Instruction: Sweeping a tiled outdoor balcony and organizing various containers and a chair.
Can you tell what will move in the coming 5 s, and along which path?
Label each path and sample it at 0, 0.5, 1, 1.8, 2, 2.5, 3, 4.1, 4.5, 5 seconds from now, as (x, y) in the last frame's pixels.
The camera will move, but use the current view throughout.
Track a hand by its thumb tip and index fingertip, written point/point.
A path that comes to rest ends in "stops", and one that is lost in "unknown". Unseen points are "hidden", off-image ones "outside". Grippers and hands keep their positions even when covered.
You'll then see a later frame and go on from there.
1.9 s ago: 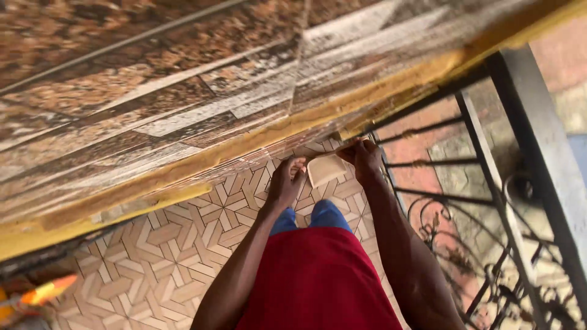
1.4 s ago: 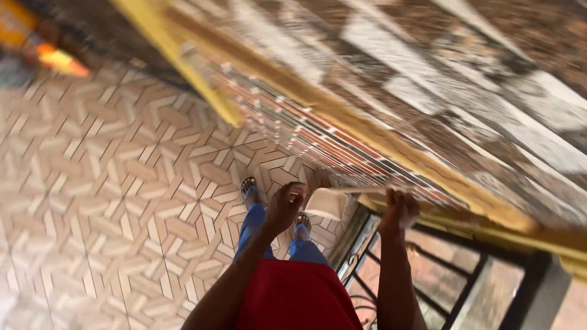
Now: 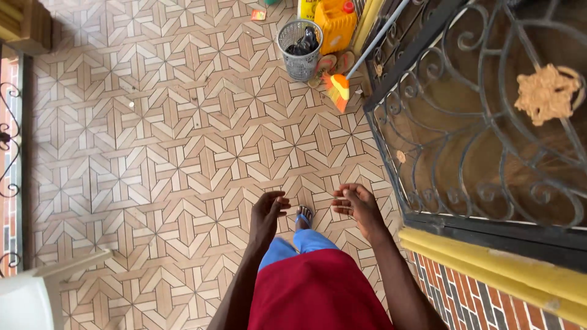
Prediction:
orange broom with grey handle: (360, 62) (360, 62) (360, 62) (345, 57) (332, 68) (304, 154) (297, 274) outside outside outside
left hand: (280, 197)/(283, 194) (279, 56)/(277, 51) outside outside outside (327, 66)/(338, 73) (347, 232)/(362, 248) outside outside outside
right hand: (346, 187)/(341, 186) (334, 63)/(331, 65) outside/(382, 2) outside outside (318, 89)/(321, 90) (327, 267)/(325, 271) outside outside outside

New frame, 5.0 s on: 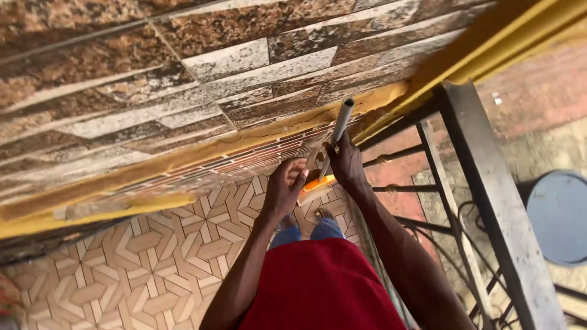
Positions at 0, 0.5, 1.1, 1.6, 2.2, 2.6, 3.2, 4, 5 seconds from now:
orange broom with grey handle: (328, 160) (330, 153) (322, 175) stops
left hand: (306, 171)/(305, 160) (321, 192)/(314, 182) (287, 275)/(282, 269) outside outside outside outside outside outside
right hand: (326, 145)/(335, 139) (338, 161)/(350, 138) (296, 268)/(292, 261) outside outside outside outside outside outside

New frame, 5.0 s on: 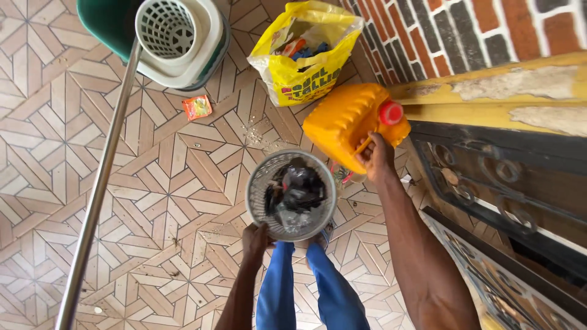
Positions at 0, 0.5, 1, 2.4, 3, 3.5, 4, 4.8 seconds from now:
grey mesh waste basket: (292, 195) (243, 247) outside outside outside outside outside outside
yellow jerrycan with red cap: (356, 126) (362, 237) outside outside outside outside outside outside
left hand: (266, 223)/(270, 229) (214, 295)/(220, 293) outside outside outside outside outside outside
right hand: (372, 133)/(368, 135) (381, 266)/(379, 265) outside outside outside outside outside outside

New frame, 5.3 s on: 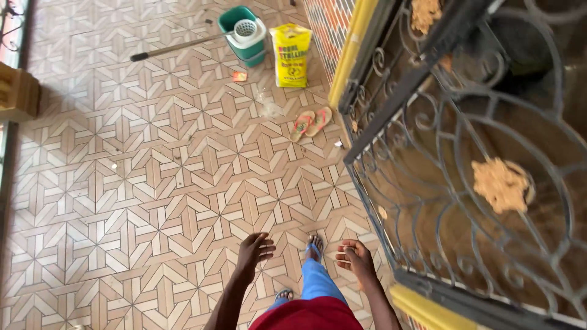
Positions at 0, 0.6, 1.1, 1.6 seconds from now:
left hand: (263, 234)/(268, 235) (248, 161)/(254, 163) (230, 72)/(235, 79) (234, 47)/(237, 56)
right hand: (345, 247)/(343, 244) (319, 153)/(316, 154) (287, 97)/(286, 100) (279, 59)/(281, 60)

